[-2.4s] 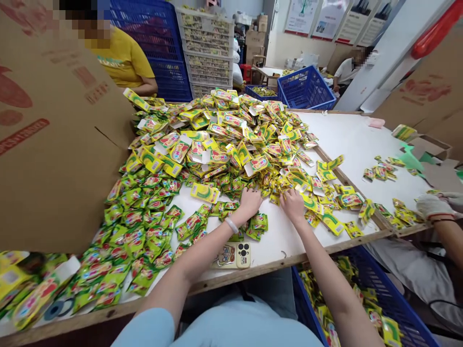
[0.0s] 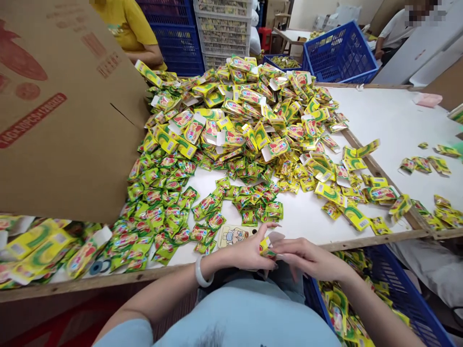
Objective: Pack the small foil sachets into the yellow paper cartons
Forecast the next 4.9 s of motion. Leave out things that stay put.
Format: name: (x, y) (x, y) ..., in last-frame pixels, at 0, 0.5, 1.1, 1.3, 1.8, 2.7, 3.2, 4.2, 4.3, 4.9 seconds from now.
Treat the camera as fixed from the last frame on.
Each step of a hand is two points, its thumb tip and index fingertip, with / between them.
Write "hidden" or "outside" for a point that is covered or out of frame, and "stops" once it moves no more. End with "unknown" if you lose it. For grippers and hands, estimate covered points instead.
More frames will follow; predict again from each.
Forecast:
yellow paper carton: (267, 247) (373, 185) hidden hidden hidden hidden hidden hidden hidden hidden
small stack of foil sachets: hidden hidden (240, 187) (239, 186) (259, 197) (263, 200) (291, 190) (274, 212) (299, 207) (281, 229)
yellow paper carton: (276, 148) (276, 148) (276, 148) (276, 148) (276, 148) (276, 148) (276, 148) (257, 198) (256, 199) (263, 232)
left hand: (274, 272)/(279, 229) (255, 203)/(257, 190) (244, 190)/(246, 189) (242, 188)/(242, 190) (250, 192)/(254, 195) (263, 207)/(264, 207) (287, 193)/(285, 197) (264, 201)/(264, 193) (273, 208)/(273, 204) (276, 257)/(279, 229)
right hand: (276, 260)/(266, 267) (363, 192)/(368, 186) (281, 203)/(289, 210) (285, 198)/(288, 204) (265, 204)/(272, 196) (269, 198)/(270, 202) (293, 195)/(290, 190) (281, 213)/(282, 211) (295, 210)/(297, 206) (286, 237)/(274, 230)

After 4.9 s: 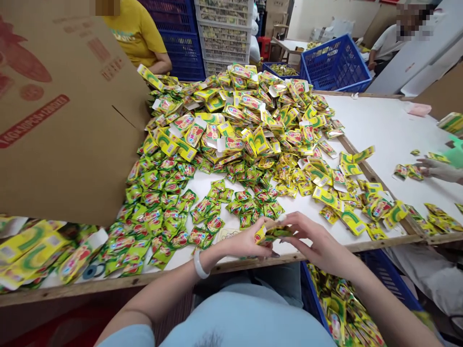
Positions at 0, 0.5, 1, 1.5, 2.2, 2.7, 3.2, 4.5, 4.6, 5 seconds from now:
yellow paper carton: (262, 234) (333, 206) hidden hidden hidden hidden hidden hidden hidden hidden
small stack of foil sachets: hidden hidden (302, 185) (263, 199) (297, 217) (288, 209) (272, 208) hidden hidden hidden
yellow paper carton: (260, 142) (260, 142) (260, 142) (260, 142) (261, 137) (261, 180) (262, 220) hidden hidden hidden
green foil sachet: hidden hidden hidden hidden hidden hidden hidden (288, 209) (290, 211) (280, 201)
left hand: (275, 259)/(278, 232) (288, 238)/(294, 211) (263, 195)/(266, 188) (255, 193)/(258, 183) (269, 138)/(260, 133) (256, 172)/(260, 173) (279, 235)/(270, 209) (268, 193)/(266, 192) (268, 193)/(267, 195) (276, 204)/(271, 200)
right hand: (285, 240)/(273, 233) (349, 211)/(342, 209) (296, 193)/(295, 194) (270, 208)/(268, 208) (296, 218)/(298, 220) (297, 210)/(297, 213) (276, 212)/(273, 211) (286, 205)/(292, 209) (290, 204)/(293, 207) (283, 202)/(287, 199)

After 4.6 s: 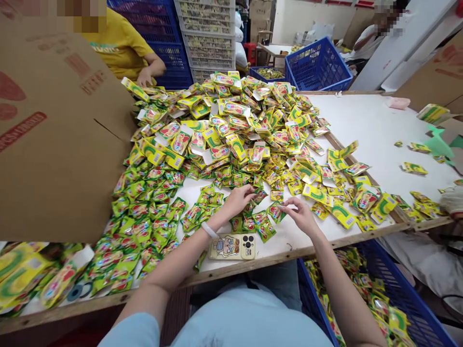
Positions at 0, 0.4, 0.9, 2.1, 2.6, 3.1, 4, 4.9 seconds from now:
green foil sachet: (276, 212) (265, 202) (301, 218) (283, 215) (286, 220) (291, 219) stops
yellow paper carton: (258, 152) (258, 152) (261, 148) (242, 175) (233, 202) (236, 210) (248, 228) (269, 237)
yellow foil sachet: (276, 197) (276, 197) (276, 197) (276, 197) (276, 197) (273, 195) (261, 218) hidden
left hand: (258, 195)/(257, 197) (264, 206)/(260, 202) (269, 156)/(258, 147) (247, 181)/(247, 172) (242, 210)/(244, 208) (244, 218)/(242, 226) (264, 253)/(256, 242) (277, 247)/(272, 251)
right hand: (279, 205)/(283, 207) (271, 203)/(275, 200) (301, 218)/(301, 214) (284, 216)/(285, 204) (282, 216)/(291, 219) (270, 191)/(278, 188) (265, 226)/(259, 228) (276, 244)/(272, 244)

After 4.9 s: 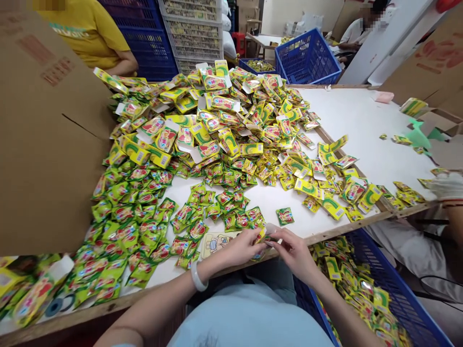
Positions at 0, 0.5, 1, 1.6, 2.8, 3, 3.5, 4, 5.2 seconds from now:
yellow paper carton: (262, 236) (282, 231) hidden hidden hidden hidden hidden hidden hidden
small stack of foil sachets: hidden hidden hidden (265, 201) (248, 202) (242, 221) (258, 209) (259, 220) hidden
yellow paper carton: hidden hidden hidden hidden hidden (227, 203) (237, 237) (238, 244) hidden
left hand: (271, 245)/(266, 249) (259, 179)/(268, 173) (259, 177)/(260, 180) (262, 203)/(260, 208) unknown
right hand: (269, 242)/(266, 243) (286, 221)/(297, 228) (319, 196)/(327, 198) (266, 206)/(269, 205) (240, 214)/(235, 212) (246, 233)/(238, 233) (262, 218)/(260, 215) (262, 227)/(253, 230) (337, 161)/(337, 160)

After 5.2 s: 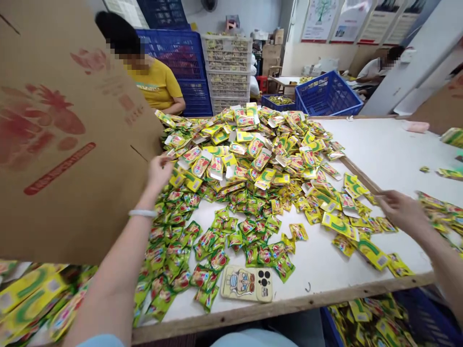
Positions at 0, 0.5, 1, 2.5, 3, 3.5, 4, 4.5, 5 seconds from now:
heap of yellow cartons and sachets: (245, 157) (238, 155) (238, 169) (257, 183) stops
small stack of foil sachets: hidden hidden hidden (327, 266) (294, 267) (319, 266) (292, 318) (306, 290) (299, 294)
yellow paper carton: hidden hidden hidden (298, 217) (298, 217) (299, 219) (290, 277) (278, 294) (277, 296)
left hand: (175, 166)/(177, 162) (172, 156)/(180, 164) unknown
right hand: (376, 195)/(375, 193) (295, 160)/(297, 165) (278, 191)/(277, 190) (334, 275)/(325, 277) (300, 269)/(297, 275) (321, 274)/(316, 264) (303, 317)/(296, 307) (311, 297)/(304, 291) (305, 304)/(303, 308)

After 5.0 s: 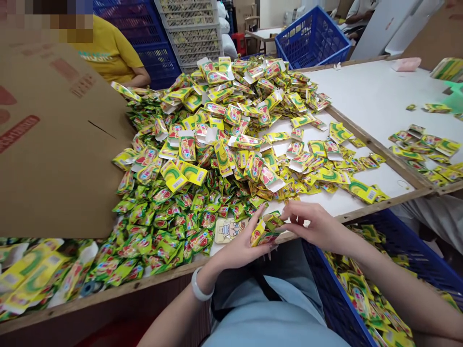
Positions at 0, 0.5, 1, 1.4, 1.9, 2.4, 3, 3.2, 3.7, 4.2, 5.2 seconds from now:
yellow paper carton: (259, 232) (322, 177) hidden hidden hidden hidden hidden hidden hidden hidden hidden
small stack of foil sachets: hidden hidden (298, 199) (286, 220) (283, 218) (315, 202) (301, 183) (281, 206) hidden hidden hidden
yellow paper carton: hidden (272, 179) (272, 179) (272, 179) (272, 179) (275, 156) (271, 195) (269, 214) (278, 238) hidden hidden
yellow paper carton: hidden hidden hidden hidden hidden hidden hidden (251, 204) (251, 204) (257, 202) (260, 188)
left hand: (275, 248)/(267, 206) (264, 218)/(269, 201) (253, 201)/(259, 198) (272, 230)/(267, 213) (259, 208)/(275, 192) (284, 168)/(278, 153) (286, 215)/(276, 178) (285, 232)/(279, 191) (293, 261)/(285, 206) (245, 223)/(257, 213) (263, 211)/(264, 206)
right hand: (279, 228)/(278, 232) (327, 186)/(326, 189) (292, 199)/(301, 196) (283, 219)/(289, 217) (280, 224)/(280, 216) (311, 206)/(313, 204) (294, 195)/(297, 186) (280, 214)/(274, 216) (293, 242)/(287, 248) (275, 188)/(274, 180) (272, 221)/(281, 210)

